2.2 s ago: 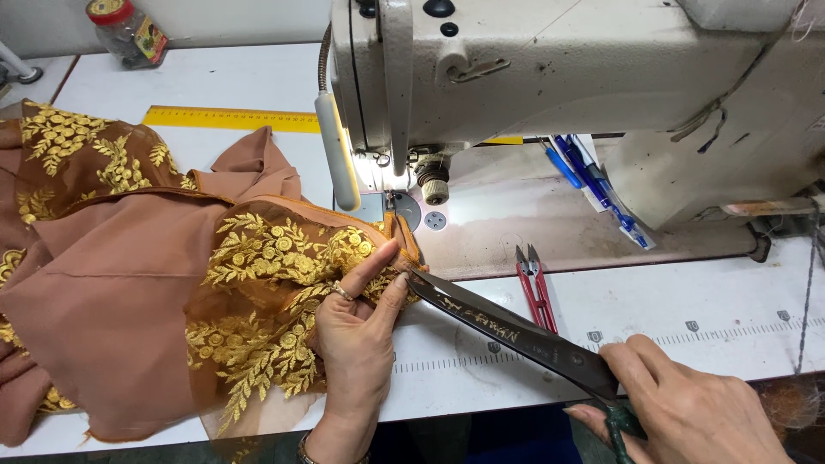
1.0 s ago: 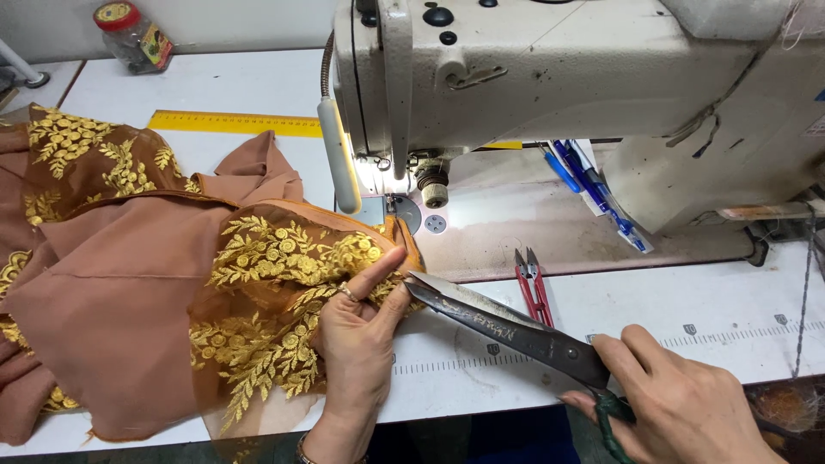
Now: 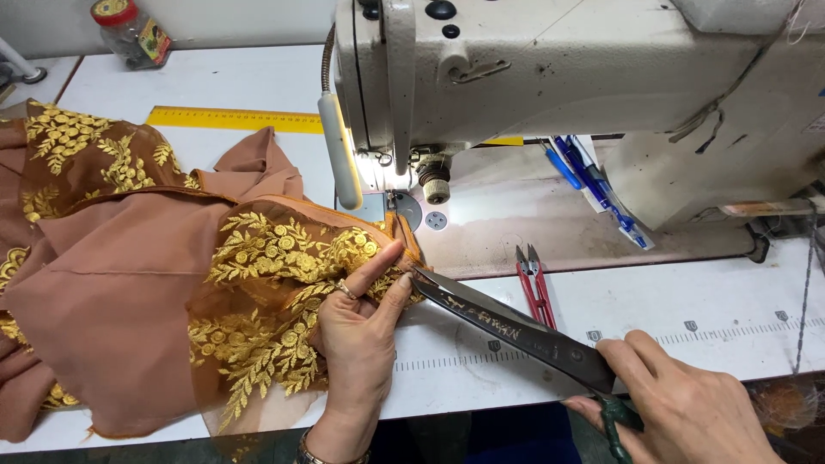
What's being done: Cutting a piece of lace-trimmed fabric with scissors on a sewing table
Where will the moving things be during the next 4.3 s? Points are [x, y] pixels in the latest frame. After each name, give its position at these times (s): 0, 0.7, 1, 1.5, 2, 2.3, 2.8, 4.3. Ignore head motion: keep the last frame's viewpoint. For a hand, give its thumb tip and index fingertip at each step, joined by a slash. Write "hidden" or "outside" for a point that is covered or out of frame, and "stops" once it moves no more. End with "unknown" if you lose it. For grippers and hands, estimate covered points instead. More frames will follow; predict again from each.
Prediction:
right hand: [573, 404]/[604, 356] [574, 408]/[604, 363] [575, 413]/[598, 364] [592, 416]/[588, 365] [609, 416]/[601, 362] [608, 415]/[597, 370] [575, 411]/[608, 369] [571, 395]/[617, 372]

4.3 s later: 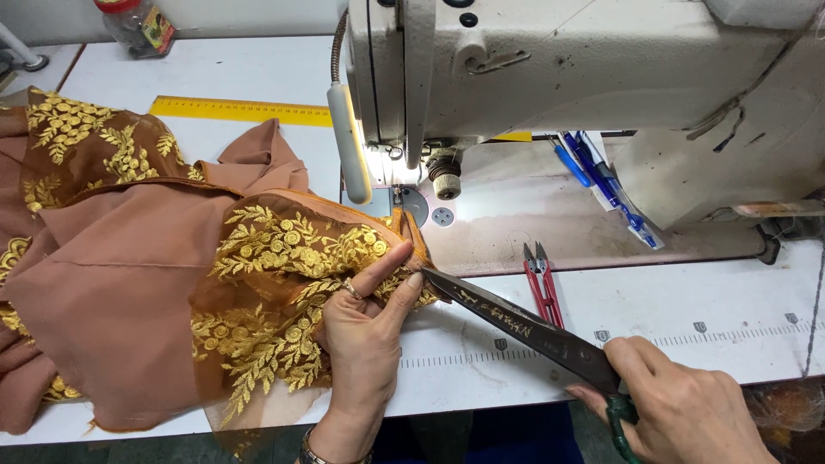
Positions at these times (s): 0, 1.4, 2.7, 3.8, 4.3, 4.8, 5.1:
right hand: [575, 394]/[623, 372] [563, 387]/[610, 357] [566, 391]/[616, 364] [557, 393]/[599, 362] [552, 391]/[598, 364] [562, 387]/[601, 363] [566, 387]/[607, 367]

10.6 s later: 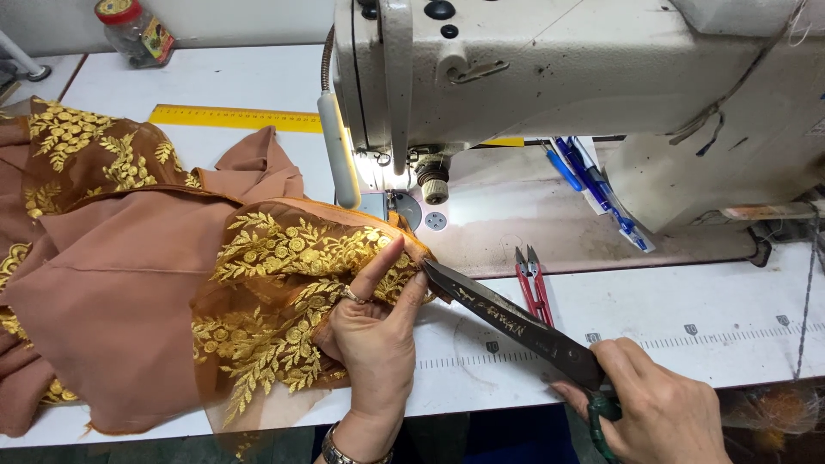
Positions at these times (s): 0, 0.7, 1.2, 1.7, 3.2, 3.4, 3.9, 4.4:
right hand: [557, 388]/[600, 362] [559, 391]/[602, 366] [559, 389]/[602, 364] [559, 390]/[605, 367] [561, 374]/[606, 349] [572, 369]/[607, 349] stops

